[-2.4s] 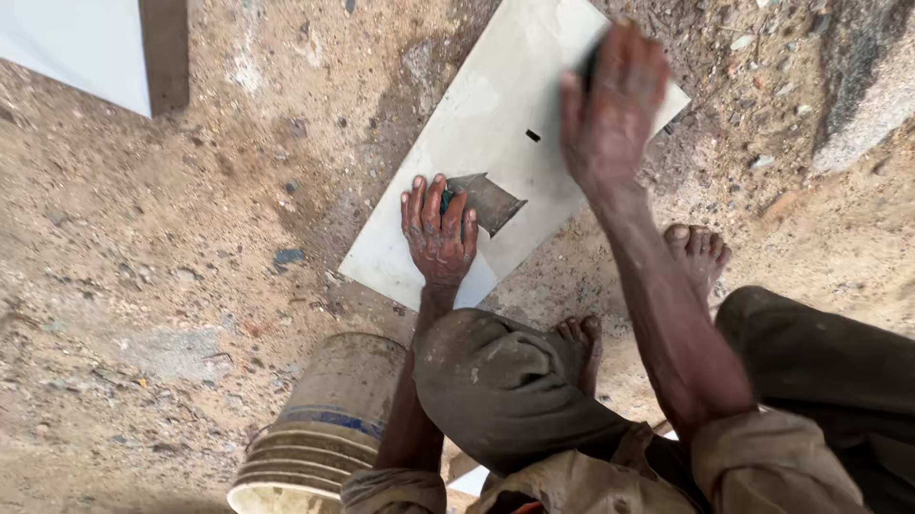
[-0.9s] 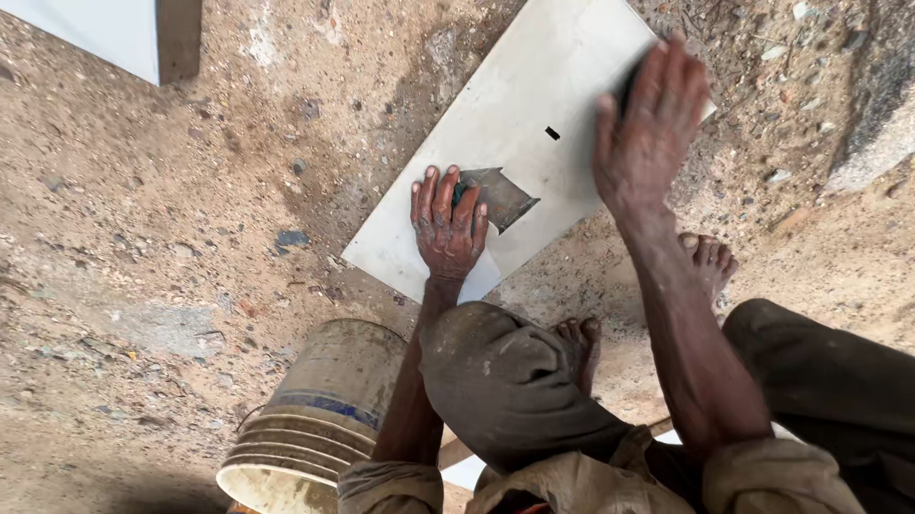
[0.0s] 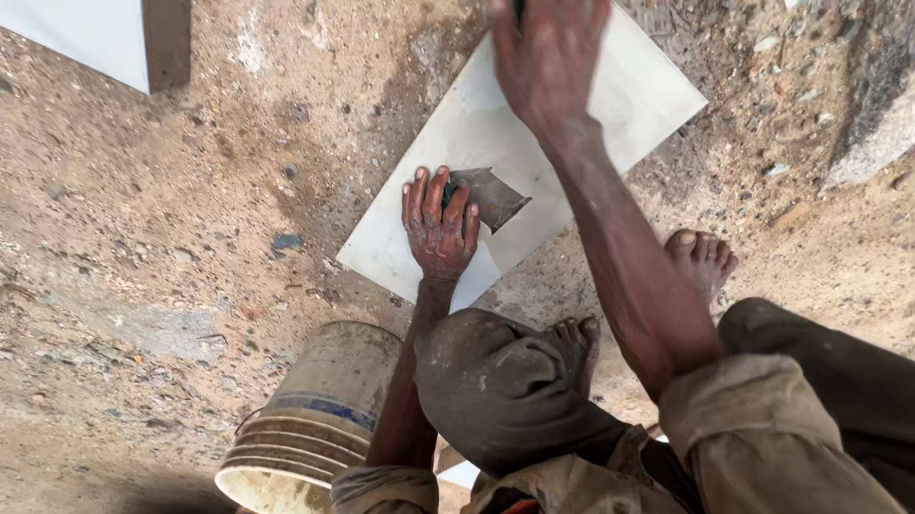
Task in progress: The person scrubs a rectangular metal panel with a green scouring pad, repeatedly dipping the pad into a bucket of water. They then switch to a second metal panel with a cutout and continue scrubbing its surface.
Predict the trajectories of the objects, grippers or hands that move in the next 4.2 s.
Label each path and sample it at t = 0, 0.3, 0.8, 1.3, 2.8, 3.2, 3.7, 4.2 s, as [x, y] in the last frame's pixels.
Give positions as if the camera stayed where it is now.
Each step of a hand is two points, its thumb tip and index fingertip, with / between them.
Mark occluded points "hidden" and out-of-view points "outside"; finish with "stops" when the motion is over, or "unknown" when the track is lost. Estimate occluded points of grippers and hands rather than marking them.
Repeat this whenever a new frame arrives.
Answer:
black sanding block: [520, 10] [620, 80] [498, 21] [555, 27] [423, 164] [369, 233] [414, 179] [384, 223]
left hand: [470, 203]/[463, 187] [469, 201]/[462, 185] [467, 202]/[459, 184] [475, 199]/[467, 183] [511, 216]/[493, 199] [520, 190]/[497, 164] [539, 182]/[526, 155] [527, 194]/[508, 167]
right hand: [549, 62]/outside [585, 84]/[650, 27] [532, 66]/[584, 5] [544, 67]/[590, 7] [444, 193]/[406, 141] [407, 236]/[372, 208] [430, 198]/[386, 172] [418, 229]/[377, 210]

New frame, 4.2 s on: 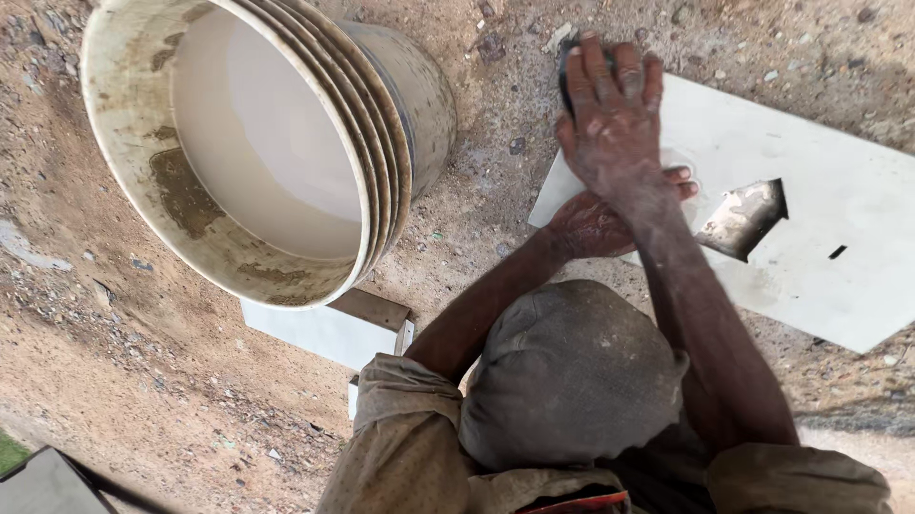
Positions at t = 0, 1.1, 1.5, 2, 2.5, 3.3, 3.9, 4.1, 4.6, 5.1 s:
black sanding block: [575, 83] [611, 89] [910, 209] [895, 203] [802, 170] [855, 187] [874, 190] [831, 168] [750, 138] [657, 114]
left hand: [659, 231]/[681, 202] [655, 243]/[674, 211] [641, 224]/[658, 214] [626, 220]/[648, 208] [618, 217]/[643, 204] [621, 216]/[643, 204] [628, 216]/[646, 205] [632, 215]/[648, 205] [656, 224]/[686, 203] [649, 222]/[678, 200]
right hand: [577, 129]/[596, 70] [596, 137]/[616, 71] [855, 233]/outside [844, 244]/[900, 168] [815, 224]/[872, 154] [876, 230]/outside [868, 228]/[909, 175] [821, 198]/[851, 147] [691, 145]/[728, 91] [645, 143]/[666, 77]

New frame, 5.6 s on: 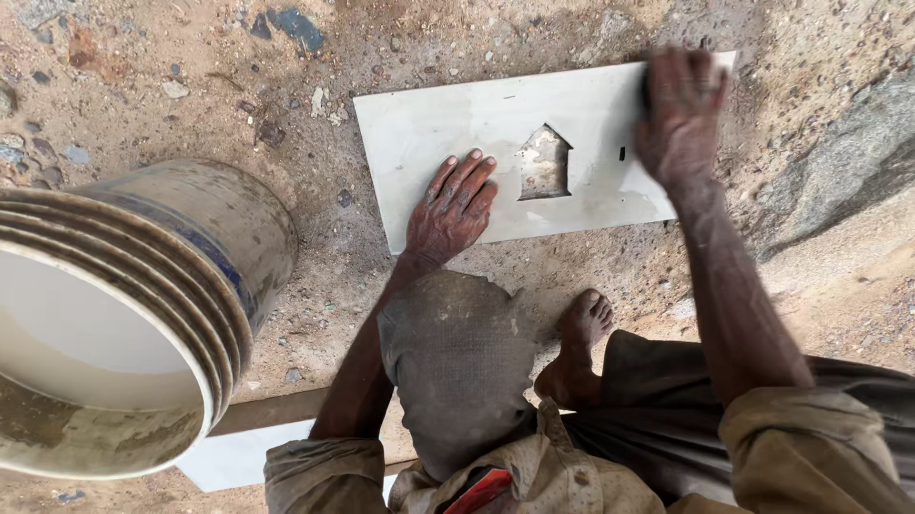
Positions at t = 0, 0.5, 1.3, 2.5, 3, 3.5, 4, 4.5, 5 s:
green scouring pad: hidden hidden hidden hidden hidden hidden hidden [135, 227] [266, 341]
black sanding block: [649, 86] [695, 83] [434, 109] [663, 91] [624, 94] [371, 112] [362, 76] [503, 111] [404, 145]
left hand: [485, 199]/[491, 185] [476, 203]/[484, 186] [508, 188]/[511, 162] [477, 207]/[483, 189] [472, 206]/[478, 189] [492, 187]/[500, 157] [499, 166]/[499, 142] [155, 232]/[154, 235] [293, 336]/[284, 329]
right hand: [633, 116]/[643, 59] [673, 111]/[686, 54] [445, 128]/[426, 81] [664, 118]/[674, 66] [618, 133]/[630, 67] [396, 135]/[378, 86] [379, 101]/[381, 66] [512, 115]/[491, 57] [428, 157]/[386, 127]

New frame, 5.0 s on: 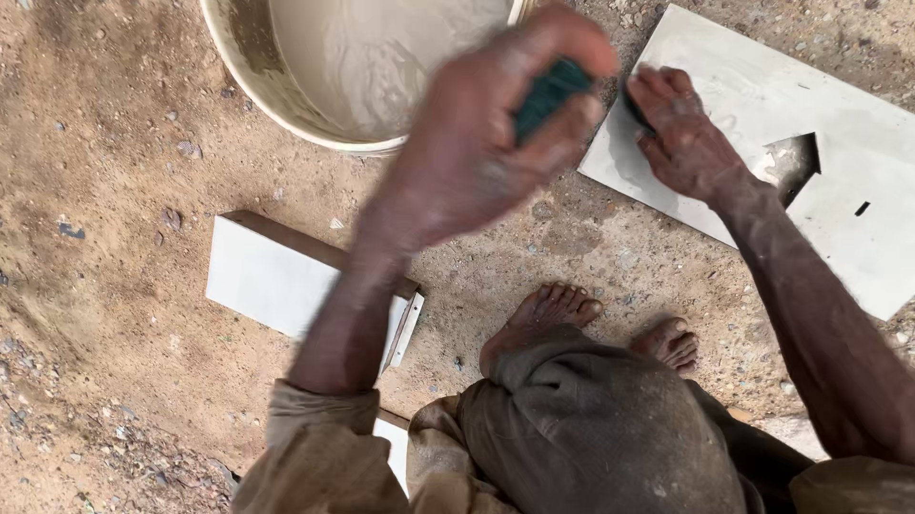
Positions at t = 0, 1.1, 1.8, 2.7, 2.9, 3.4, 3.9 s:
black sanding block: [638, 104] [624, 131] [606, 160] [670, 86] [602, 186] [685, 59] [646, 138]
left hand: [579, 107]/[583, 92] [752, 212]/[772, 193] [764, 213]/[788, 194] [765, 210]/[795, 187] [714, 178]/[695, 137] [764, 210]/[789, 196] [760, 217]/[785, 197]
right hand: [647, 130]/[639, 77] [665, 195]/[608, 138] [669, 163]/[601, 164] [689, 155]/[626, 105] [697, 174]/[609, 162] [696, 142]/[634, 109] [687, 164]/[631, 119]

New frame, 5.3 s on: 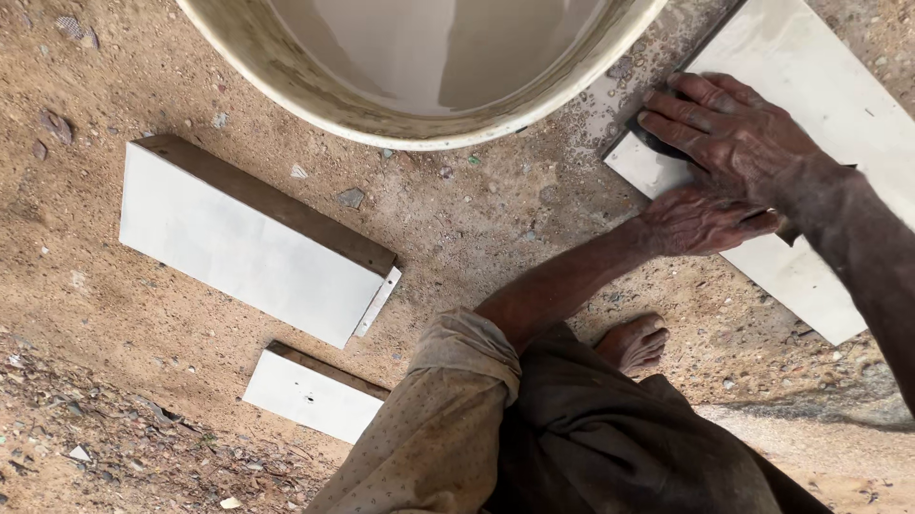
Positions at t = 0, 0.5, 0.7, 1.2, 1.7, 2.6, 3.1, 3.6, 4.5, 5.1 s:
green scouring pad: hidden hidden hidden hidden hidden hidden hidden hidden outside [674, 235]
black sanding block: [659, 134] [742, 41] [703, 83] [680, 106] [634, 157] [699, 89] [711, 82] [583, 221] [775, 286] [769, 290]
left hand: [758, 221]/[787, 212] [743, 224]/[770, 216] [749, 226]/[783, 216] [775, 230]/[804, 197] [767, 217]/[785, 178] [763, 222]/[802, 209] [762, 229]/[814, 209] [751, 261]/[799, 207] outside [690, 233]/[703, 226]
right hand: [693, 149]/[652, 101] [724, 115]/[675, 74] [716, 118]/[681, 88] [704, 141]/[655, 91] [681, 155]/[627, 128] [693, 164]/[637, 128] [709, 129]/[647, 99] [622, 237]/[579, 211] [796, 313]/[830, 287] [791, 263]/[834, 306]

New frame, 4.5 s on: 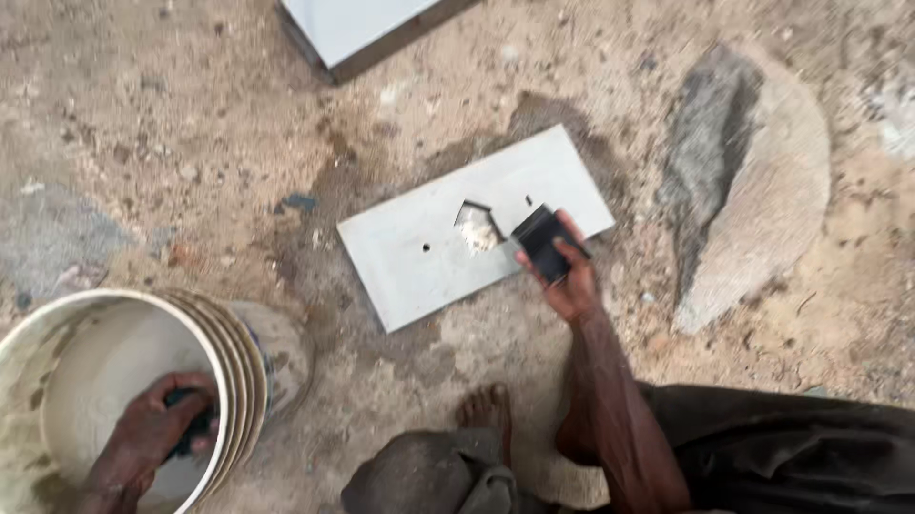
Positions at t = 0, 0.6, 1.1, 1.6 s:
green scouring pad: [187, 421] [495, 288] [393, 258] [398, 259]
black sanding block: [548, 244] [562, 242] [601, 225] [593, 222]
left hand: [215, 394]/[208, 375] [499, 277]/[497, 268] [402, 248]/[398, 235] [405, 249]/[401, 235]
right hand: [565, 241]/[566, 209] [543, 225]/[590, 206] [572, 219]/[622, 205] [575, 221]/[621, 205]

